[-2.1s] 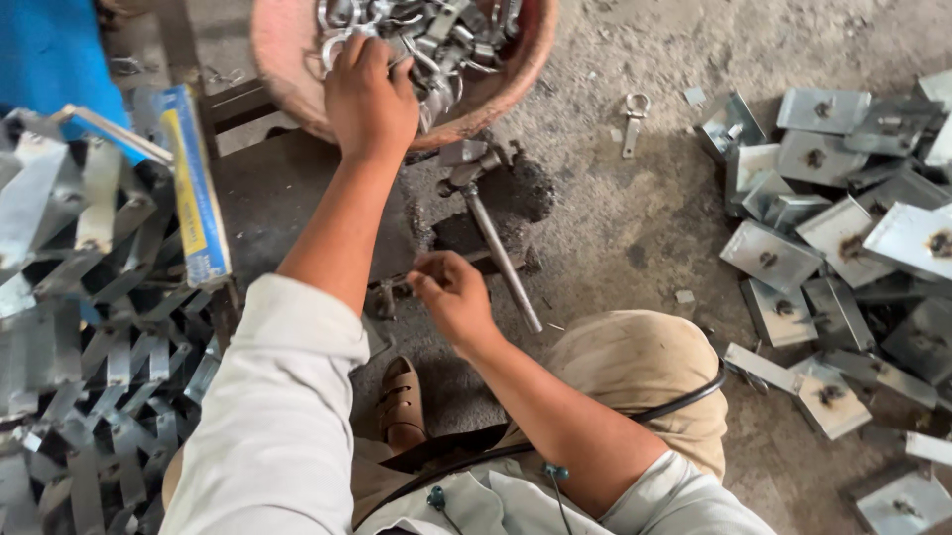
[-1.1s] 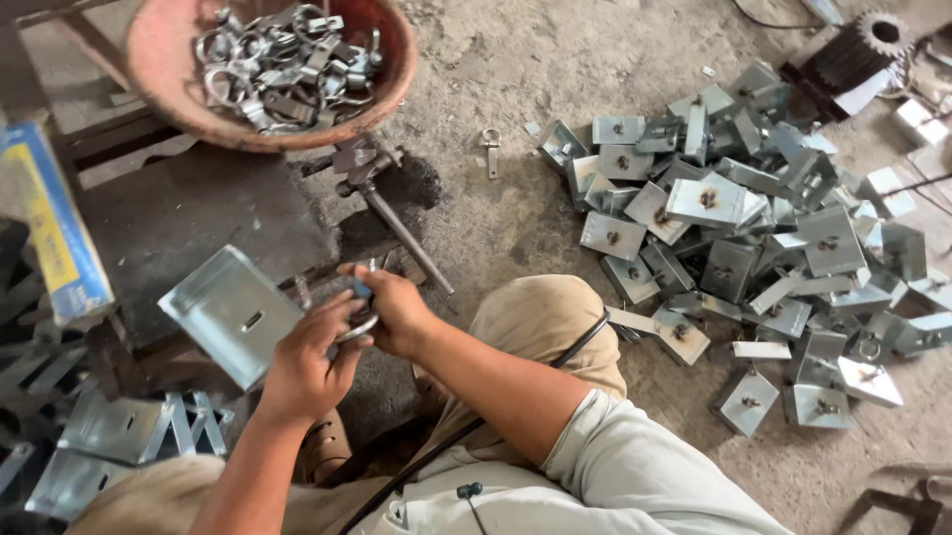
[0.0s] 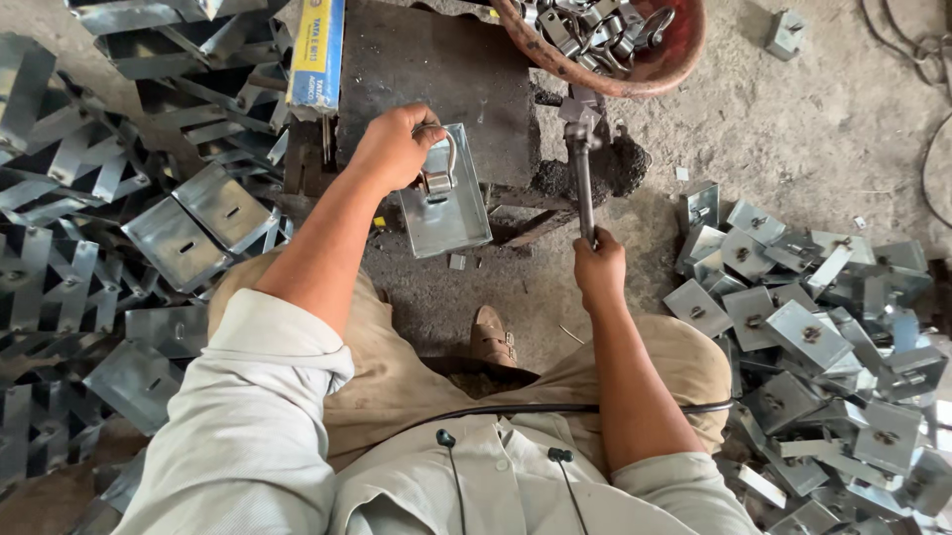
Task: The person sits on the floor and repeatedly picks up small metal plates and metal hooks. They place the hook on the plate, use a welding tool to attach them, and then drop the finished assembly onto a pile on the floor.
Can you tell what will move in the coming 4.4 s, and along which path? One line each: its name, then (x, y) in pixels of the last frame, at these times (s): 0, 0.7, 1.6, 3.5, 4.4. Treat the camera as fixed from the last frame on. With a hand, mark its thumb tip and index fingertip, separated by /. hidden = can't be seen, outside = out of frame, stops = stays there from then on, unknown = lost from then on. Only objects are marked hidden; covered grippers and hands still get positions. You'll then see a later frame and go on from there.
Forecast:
slotted rectangular metal plate: (445, 193) (433, 201) (441, 189) (401, 97) (412, 89)
steel-handled hammer: (582, 163) (896, 368) (503, 219) (575, 179) (575, 179)
welding electrode holder with rod and cable: hidden hidden hidden (675, 302) (740, 323)
left hand: (444, 132)/(434, 135) (441, 128)/(436, 127) (441, 124)/(443, 121) (399, 97)/(395, 87) (396, 64)/(383, 58)
right hand: (578, 239)/(584, 228) (897, 402)/(832, 354) (548, 261)/(538, 260) (662, 294)/(680, 291) (753, 310)/(745, 315)

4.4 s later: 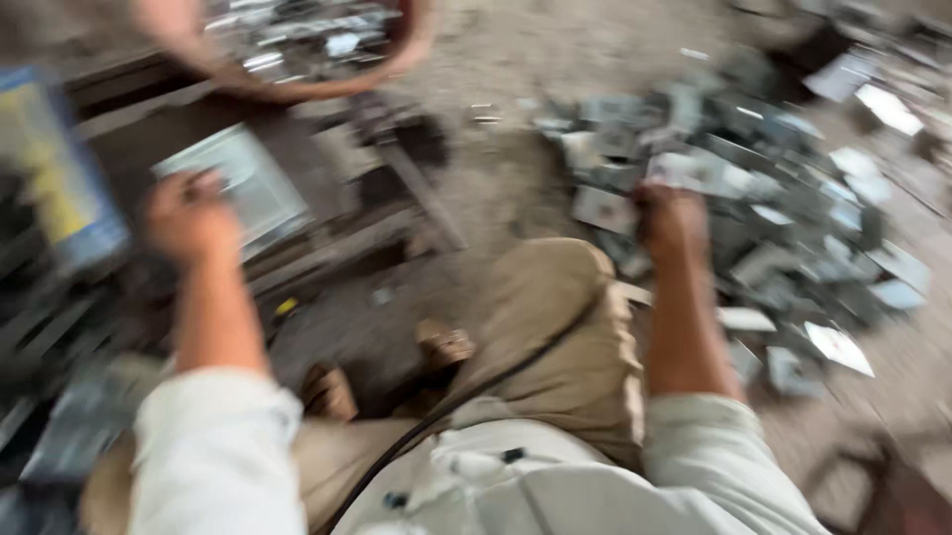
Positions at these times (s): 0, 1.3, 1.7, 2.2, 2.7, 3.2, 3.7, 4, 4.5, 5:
slotted rectangular metal plate: (238, 190) (257, 204) (255, 204) (259, 206) (258, 208) (254, 207) (253, 207) (259, 218) (256, 228) (226, 236)
metal ring hook with flat tab: hidden (247, 190) (246, 192) hidden hidden hidden (246, 199) (247, 206) (242, 218) (239, 262)
welding electrode holder with rod and cable: (649, 208) (404, 256) (398, 259) (398, 262) (397, 261) (397, 261) (402, 251) (425, 236) (439, 245) (462, 243)
left hand: (210, 180)/(197, 180) (236, 186)/(228, 183) (237, 188)/(230, 187) (236, 189)/(229, 188) (230, 191)/(227, 189) (228, 191)/(228, 190) (233, 191)/(224, 189) (209, 212)/(195, 205) (327, 254)/(222, 255) (207, 323)/(283, 273)
right hand: (651, 190)/(647, 198) (377, 284)/(403, 249) (368, 285)/(394, 251) (372, 288)/(397, 260) (369, 287)/(394, 262) (369, 288)/(393, 260) (373, 278)/(396, 240) (396, 254)/(419, 222) (405, 259)/(432, 228) (442, 247)/(461, 210)

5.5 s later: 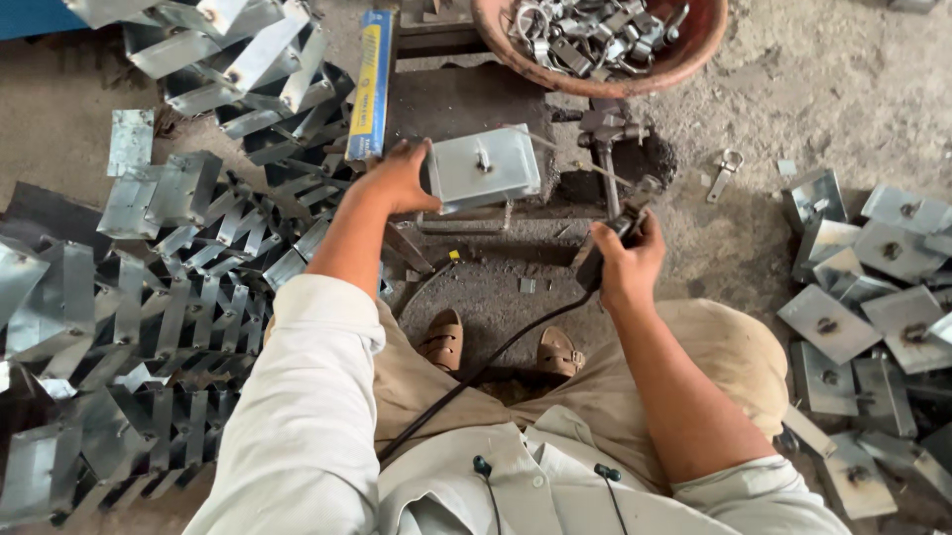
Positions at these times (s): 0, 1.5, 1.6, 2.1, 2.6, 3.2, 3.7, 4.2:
slotted rectangular metal plate: (485, 166) (486, 150) (485, 150) (477, 151) (476, 155) (475, 151) (455, 153) (455, 153)
metal ring hook with flat tab: (483, 160) hidden hidden hidden hidden (479, 144) (470, 139) (470, 139)
welding electrode holder with rod and cable: (613, 241) (611, 226) (610, 225) (601, 227) (598, 228) (600, 218) (491, 278) (496, 258)
left hand: (442, 215)/(425, 139) (437, 201)/(429, 122) (435, 201)/(427, 121) (431, 201)/(420, 123) (431, 204)/(419, 128) (444, 188)/(425, 135) (519, 307)/(530, 292) (523, 326)/(520, 303)
right hand: (599, 224)/(620, 212) (590, 227)/(609, 205) (590, 226)/(609, 205) (584, 226)/(599, 206) (582, 227)/(595, 208) (582, 223)/(605, 199) (460, 301)/(463, 254) (453, 281)/(452, 236)

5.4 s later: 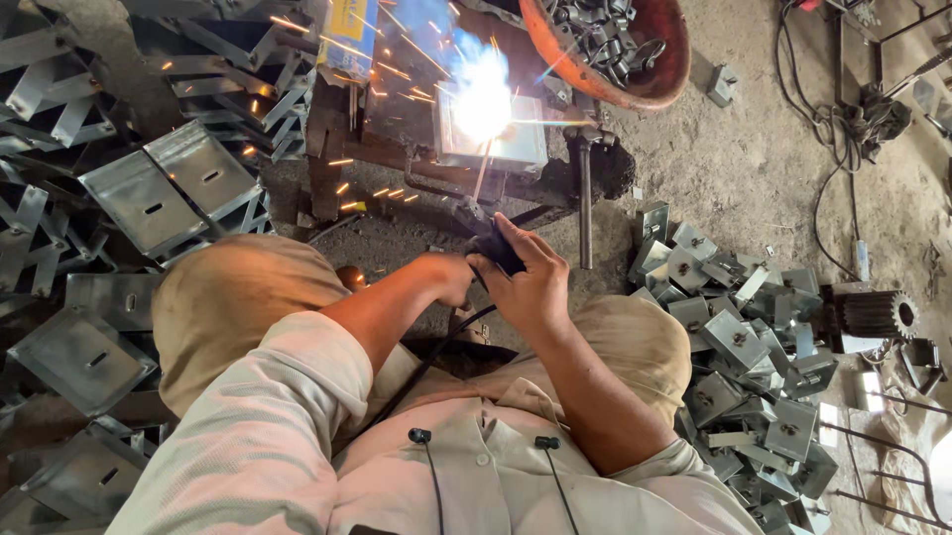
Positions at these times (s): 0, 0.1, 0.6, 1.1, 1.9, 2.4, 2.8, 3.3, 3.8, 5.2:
slotted rectangular metal plate: (491, 129) (491, 129) (491, 129) (491, 129) (491, 129) (696, 209) (790, 328) hidden hidden hidden
welding electrode holder with rod and cable: (491, 242) (491, 243) (504, 239) (740, 264) (716, 355) (737, 338) (780, 350) stops
slotted rectangular metal plate: hidden hidden hidden hidden hidden hidden hidden hidden (62, 349) (421, 120)
left hand: (466, 311)/(459, 290) (466, 310)/(458, 290) (464, 312)/(465, 290) (426, 359)/(434, 348) (414, 124)/(427, 40) (707, 214)/(768, 170) (628, 245)/(669, 211) (321, 183)/(316, 140) (199, 353)/(169, 333) (383, 174)/(402, 157)
right hand: (475, 258)/(498, 213) (474, 259)/(498, 212) (479, 254)/(506, 209) (765, 254)/(724, 243) (622, 347)/(613, 355) (621, 342)/(616, 355) (653, 346)/(639, 357) (695, 295)/(686, 303) (555, 234)/(557, 247) (536, 225)/(538, 226)

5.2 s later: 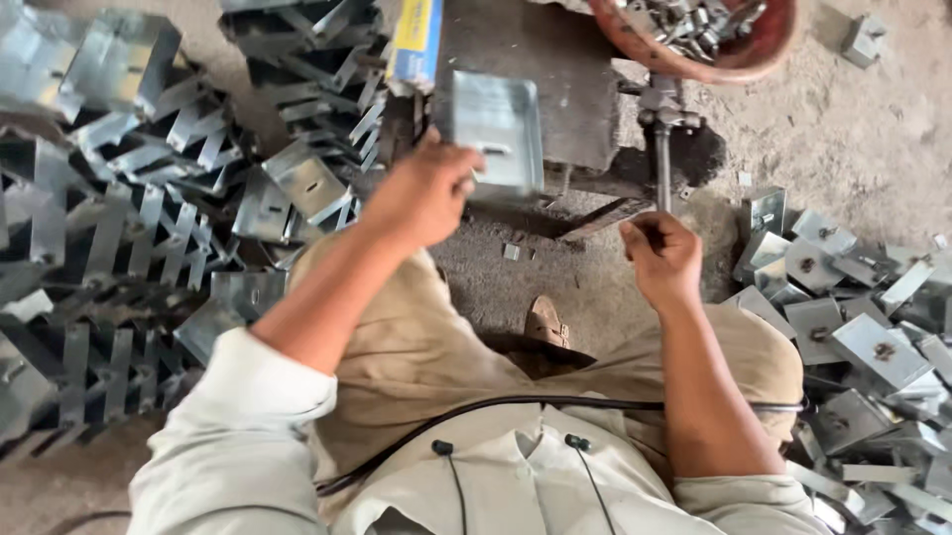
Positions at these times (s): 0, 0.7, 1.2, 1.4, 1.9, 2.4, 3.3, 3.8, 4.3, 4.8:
steel-handled hammer: (662, 152) (662, 152) (662, 152) (662, 152) (662, 152) (662, 152) (828, 115) (574, 179) (585, 195) (649, 180)
slotted rectangular metal plate: (495, 134) (576, 153) (560, 109) (560, 109) (560, 109) (505, 160) (510, 155) (508, 154) (508, 152) (514, 161)
metal ring hook with flat tab: hidden hidden hidden hidden (598, 165) (526, 146) (510, 112) (509, 116) (508, 119) (509, 134)
left hand: (460, 190)/(478, 172) (629, 143)/(627, 112) (840, 41)/(763, 35) (805, 61)/(763, 31) (607, 129)/(597, 140) (529, 114)/(525, 116) (510, 78)/(510, 80) (511, 84)/(510, 81) (505, 84)/(510, 80) (504, 105)/(494, 92)
right hand: (627, 228)/(629, 230) (602, 214)/(605, 211) (619, 209)/(622, 200) (624, 207)/(620, 203) (606, 227)/(607, 217) (588, 220)/(602, 200) (739, 237)/(740, 214) (580, 258)/(586, 231) (586, 253)/(589, 242) (653, 246)/(668, 230)

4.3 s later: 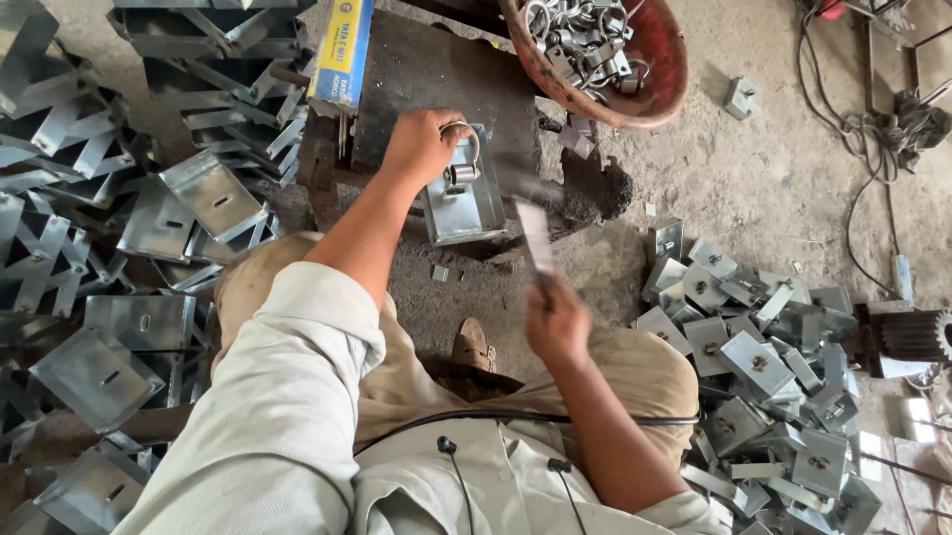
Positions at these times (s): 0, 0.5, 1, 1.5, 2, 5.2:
steel-handled hammer: (533, 230) (587, 220) (604, 196) (619, 223) stops
slotted rectangular metal plate: (463, 189) (465, 197) (523, 145) (469, 128) (464, 129) hidden
metal ring hook with flat tab: (463, 159) (461, 172) (522, 151) (475, 123) (465, 118) hidden
left hand: (461, 128)/(466, 125) (457, 146)/(449, 134) (500, 130)/(489, 136) (474, 144)/(475, 118) (467, 122)/(469, 111) unknown
right hand: (534, 281)/(537, 271) (588, 276)/(599, 262) (590, 253)/(607, 237) (665, 285)/(680, 269) (669, 386)/(648, 379) (525, 257)/(559, 243)

